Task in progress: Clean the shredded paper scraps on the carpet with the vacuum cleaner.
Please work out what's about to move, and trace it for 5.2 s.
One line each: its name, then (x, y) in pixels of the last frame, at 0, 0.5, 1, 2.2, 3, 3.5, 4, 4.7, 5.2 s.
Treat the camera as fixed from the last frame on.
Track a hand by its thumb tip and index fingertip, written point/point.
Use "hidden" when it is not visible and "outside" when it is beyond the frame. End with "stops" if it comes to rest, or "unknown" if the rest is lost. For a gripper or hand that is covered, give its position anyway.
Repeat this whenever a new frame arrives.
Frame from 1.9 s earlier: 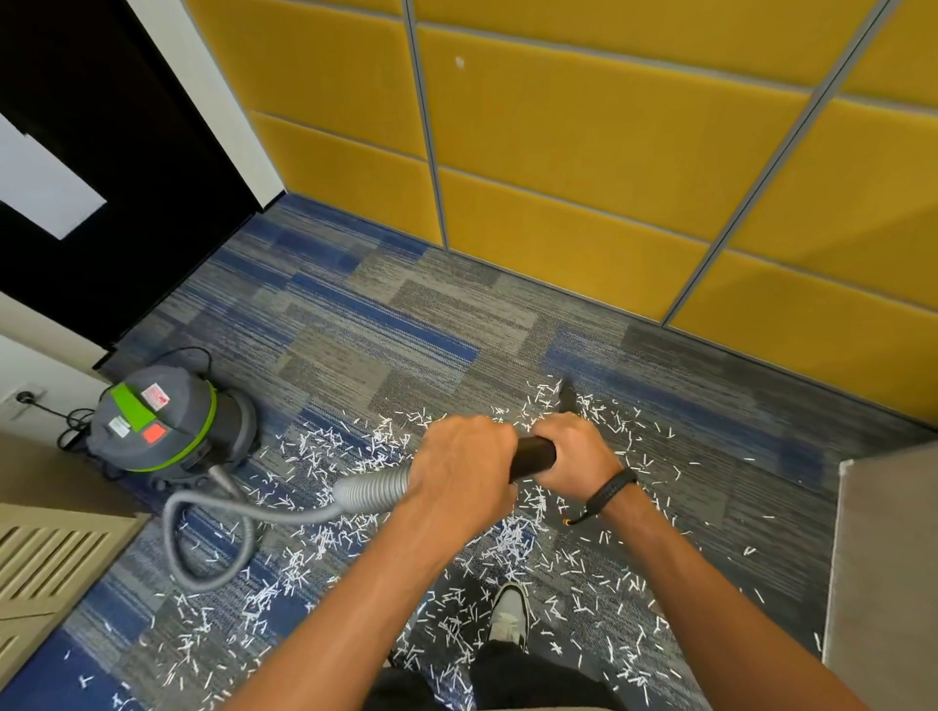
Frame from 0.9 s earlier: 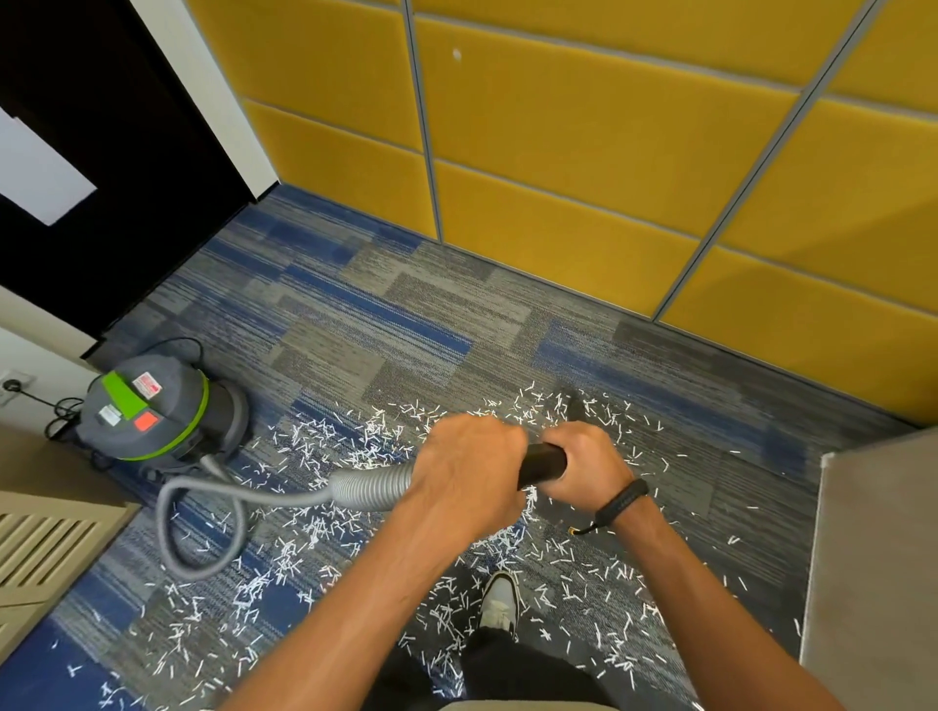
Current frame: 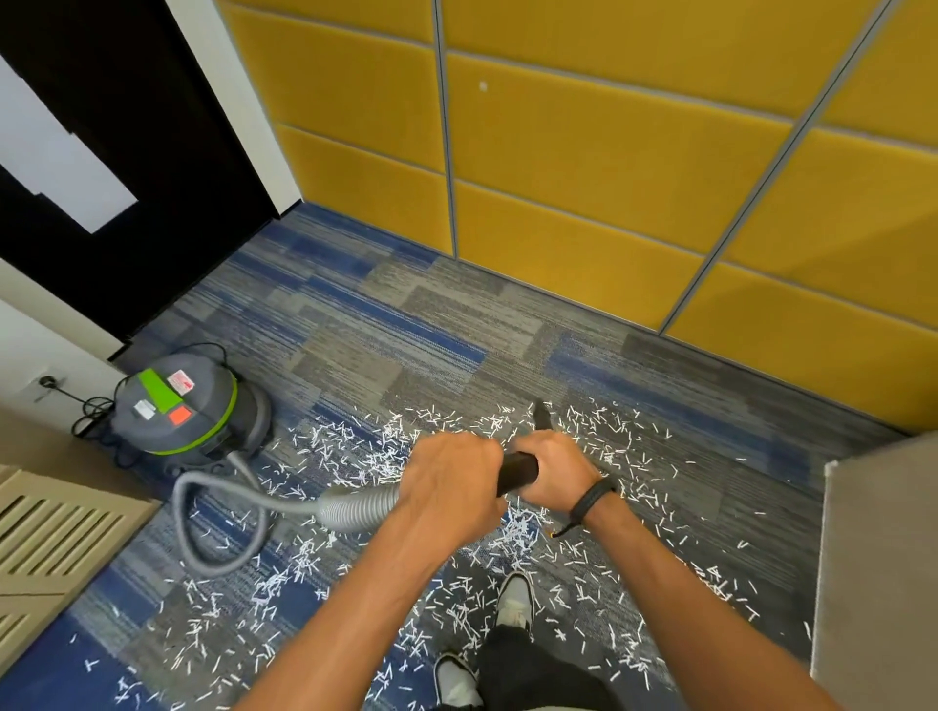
black vacuum wand with grey hose: (517, 471) (545, 526) (602, 524) (667, 479) (727, 500) (757, 499) (781, 485) (799, 516) (790, 507)
left hand: (507, 484)/(493, 455) (506, 541)/(522, 514) (568, 538)/(586, 516) (649, 482)/(653, 463) (721, 514)/(731, 486) (744, 500)/(761, 479) (774, 486)/(786, 470) (780, 520)/(810, 498) (790, 514)/(812, 490)
right hand: (513, 478)/(520, 477) (543, 530)/(551, 529) (602, 529)/(613, 530) (653, 486)/(661, 485) (715, 511)/(734, 512) (748, 510)/(763, 512) (772, 500)/(783, 497) (799, 528)/(813, 530) (779, 522)/(798, 526)

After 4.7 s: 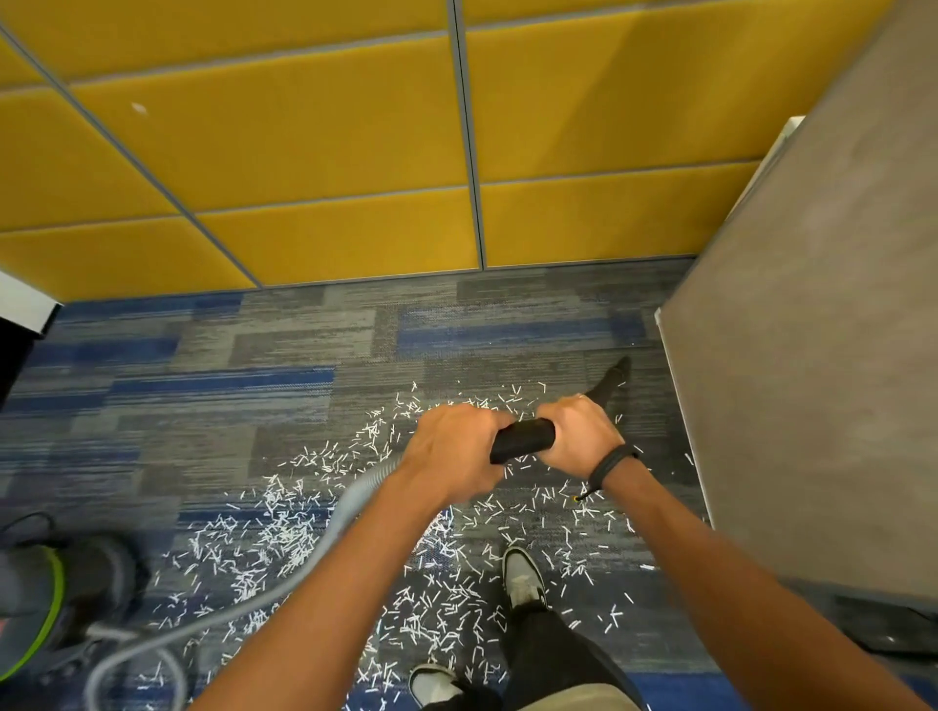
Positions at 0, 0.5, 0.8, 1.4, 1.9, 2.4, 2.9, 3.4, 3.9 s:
black vacuum wand with grey hose: (525, 438) (491, 448) (462, 462) (470, 481) (416, 501) (338, 544) (318, 594) (274, 603) (239, 581)
left hand: (498, 459)/(520, 422) (464, 470)/(486, 431) (433, 494)/(459, 449) (437, 511)/(460, 474) (372, 532)/(398, 498) (289, 586)/(307, 541) (257, 649)/(288, 597) (208, 657)/(230, 610) (173, 638)/(188, 592)
right hand: (539, 444)/(547, 441) (506, 457)/(521, 452) (477, 470)/(490, 463) (485, 486)/(497, 482) (435, 506)/(448, 497) (362, 542)/(377, 530) (349, 586)/(361, 577) (305, 595)/(318, 583) (274, 572)/(273, 567)

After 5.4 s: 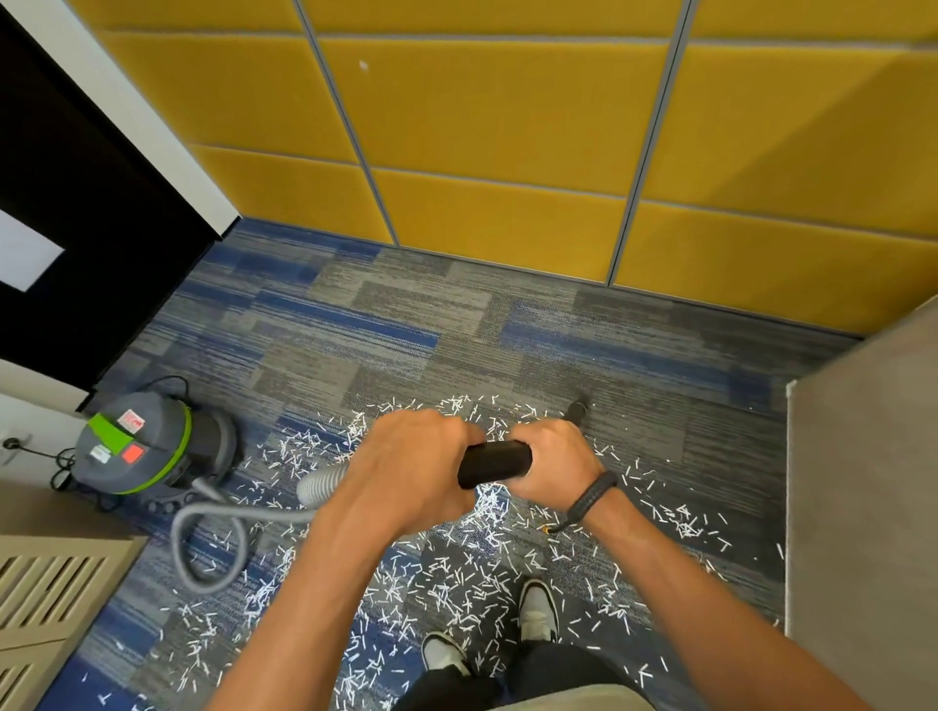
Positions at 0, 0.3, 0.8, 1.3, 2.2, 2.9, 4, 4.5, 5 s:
black vacuum wand with grey hose: (497, 460) (511, 464) (514, 486) (509, 487) (561, 438) (664, 463) (594, 578) outside outside
left hand: (468, 477)/(482, 446) (479, 481)/(496, 455) (484, 504)/(516, 468) (474, 501)/(493, 477) (539, 450)/(555, 420) (640, 477)/(657, 450) (553, 589)/(595, 571) outside outside
right hand: (503, 468)/(521, 464) (520, 475)/(537, 470) (526, 494)/(543, 491) (520, 493)/(534, 491) (570, 446)/(575, 444) (669, 471)/(678, 471) (597, 591)/(619, 588) outside outside

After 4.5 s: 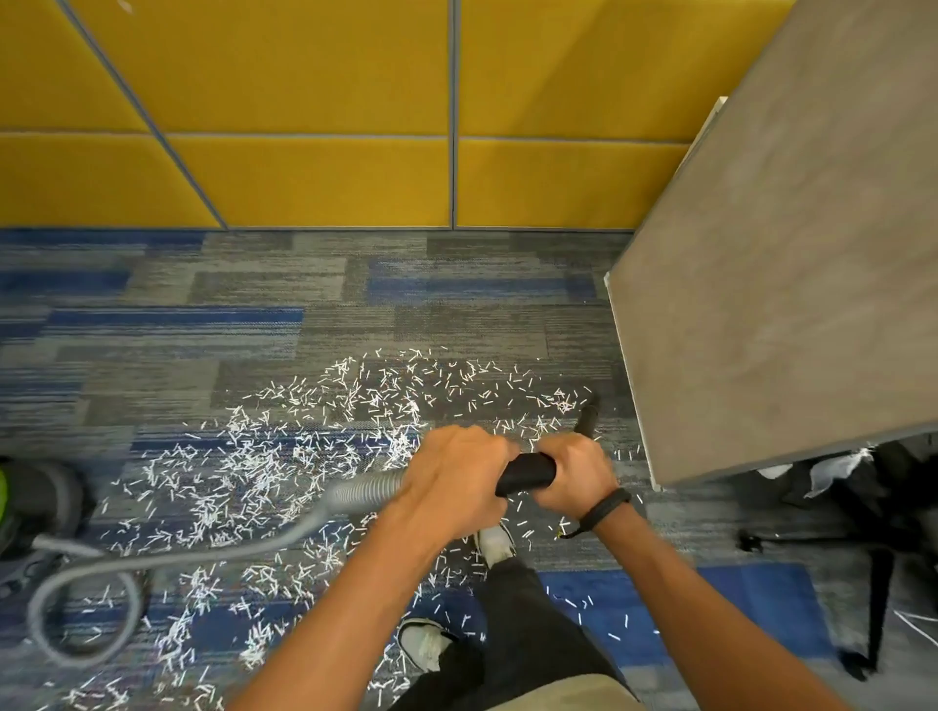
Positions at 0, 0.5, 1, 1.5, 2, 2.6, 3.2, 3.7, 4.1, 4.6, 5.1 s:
black vacuum wand with grey hose: (528, 472) (534, 494) (563, 534) (521, 548) (522, 577) (652, 535) (660, 545) (608, 536) (596, 512) (609, 524) (571, 481)
left hand: (498, 488)/(519, 461) (511, 527)/(525, 492) (544, 573)/(545, 543) (513, 589)/(496, 563) (525, 608)/(507, 581) (670, 573)/(658, 535) (663, 582)/(715, 549) (623, 575)/(620, 538) (614, 543)/(597, 513) (619, 560)/(614, 535) (592, 505)/(568, 489)
right hand: (532, 481)/(543, 473) (536, 499)/(547, 488) (559, 529)/(574, 518) (517, 546)/(515, 539) (526, 587)/(532, 566) (650, 544)/(648, 514) (651, 556)/(664, 524) (604, 545)/(611, 515) (586, 526)/(589, 498) (606, 531)/(607, 500) (559, 484)/(565, 471)

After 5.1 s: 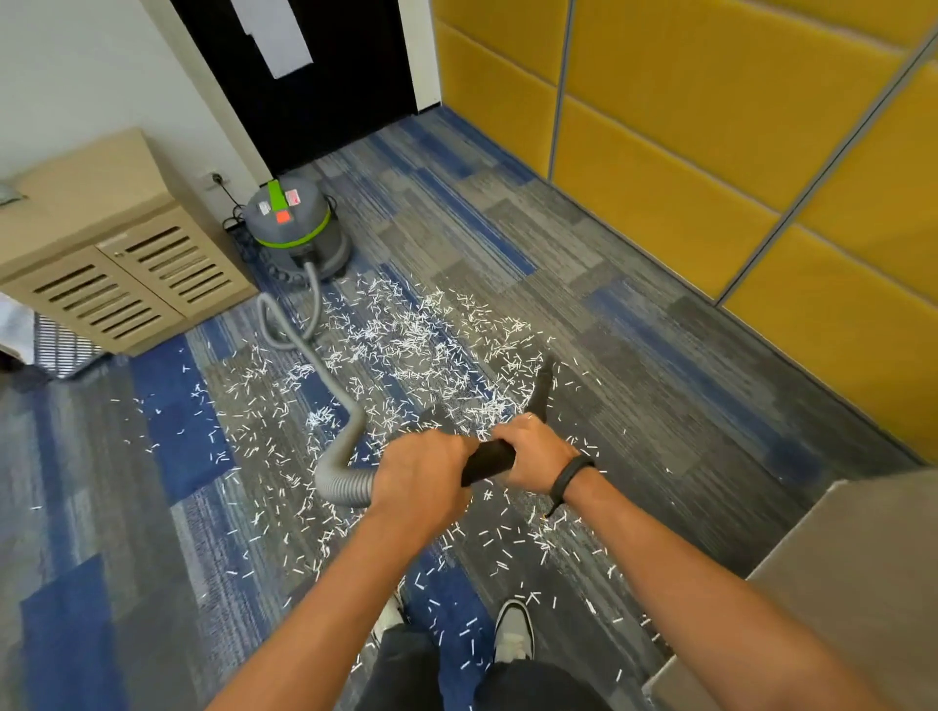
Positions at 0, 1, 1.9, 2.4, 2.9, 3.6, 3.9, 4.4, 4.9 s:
black vacuum wand with grey hose: (490, 459) (484, 448) (447, 430) (446, 403) (449, 399) (455, 417) (442, 422) (343, 394) (325, 346)
left hand: (470, 470)/(471, 445) (461, 456)/(447, 438) (421, 439)/(418, 424) (423, 414)/(418, 402) (426, 408)/(421, 394) (433, 426)/(439, 402) (417, 429)/(415, 412) (308, 398)/(305, 388) (291, 353)/(291, 340)
right hand: (492, 466)/(501, 458) (497, 457)/(487, 453) (467, 434)/(458, 431) (469, 404)/(450, 406) (474, 401)/(455, 400) (485, 424)/(471, 416) (474, 424)/(457, 422) (375, 400)/(354, 396) (359, 359)/(339, 352)

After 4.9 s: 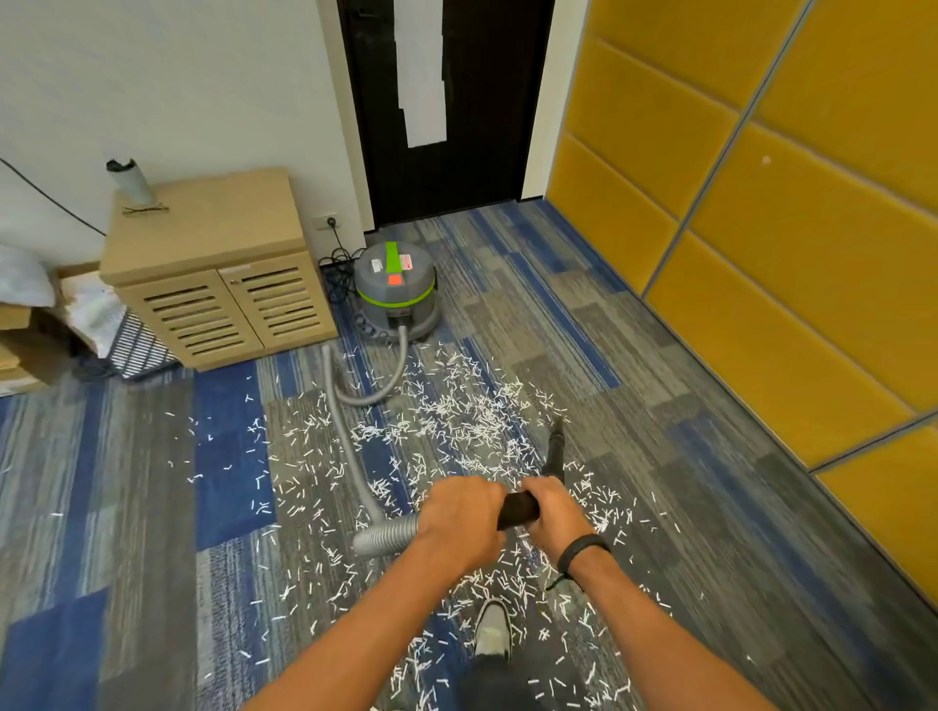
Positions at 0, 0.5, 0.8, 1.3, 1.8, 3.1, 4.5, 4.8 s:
black vacuum wand with grey hose: (519, 507) (494, 432) (494, 416) (503, 416) (519, 441) (556, 613) outside outside
left hand: (498, 519)/(494, 499) (476, 433)/(477, 423) (480, 419)/(480, 404) (490, 418)/(488, 406) (507, 449)/(507, 428) (529, 640)/(524, 598) outside outside
right hand: (536, 519)/(523, 510) (508, 442)/(499, 436) (512, 428)/(501, 419) (515, 428)/(509, 418) (528, 454)/(532, 443) (572, 611)/(557, 588) outside outside

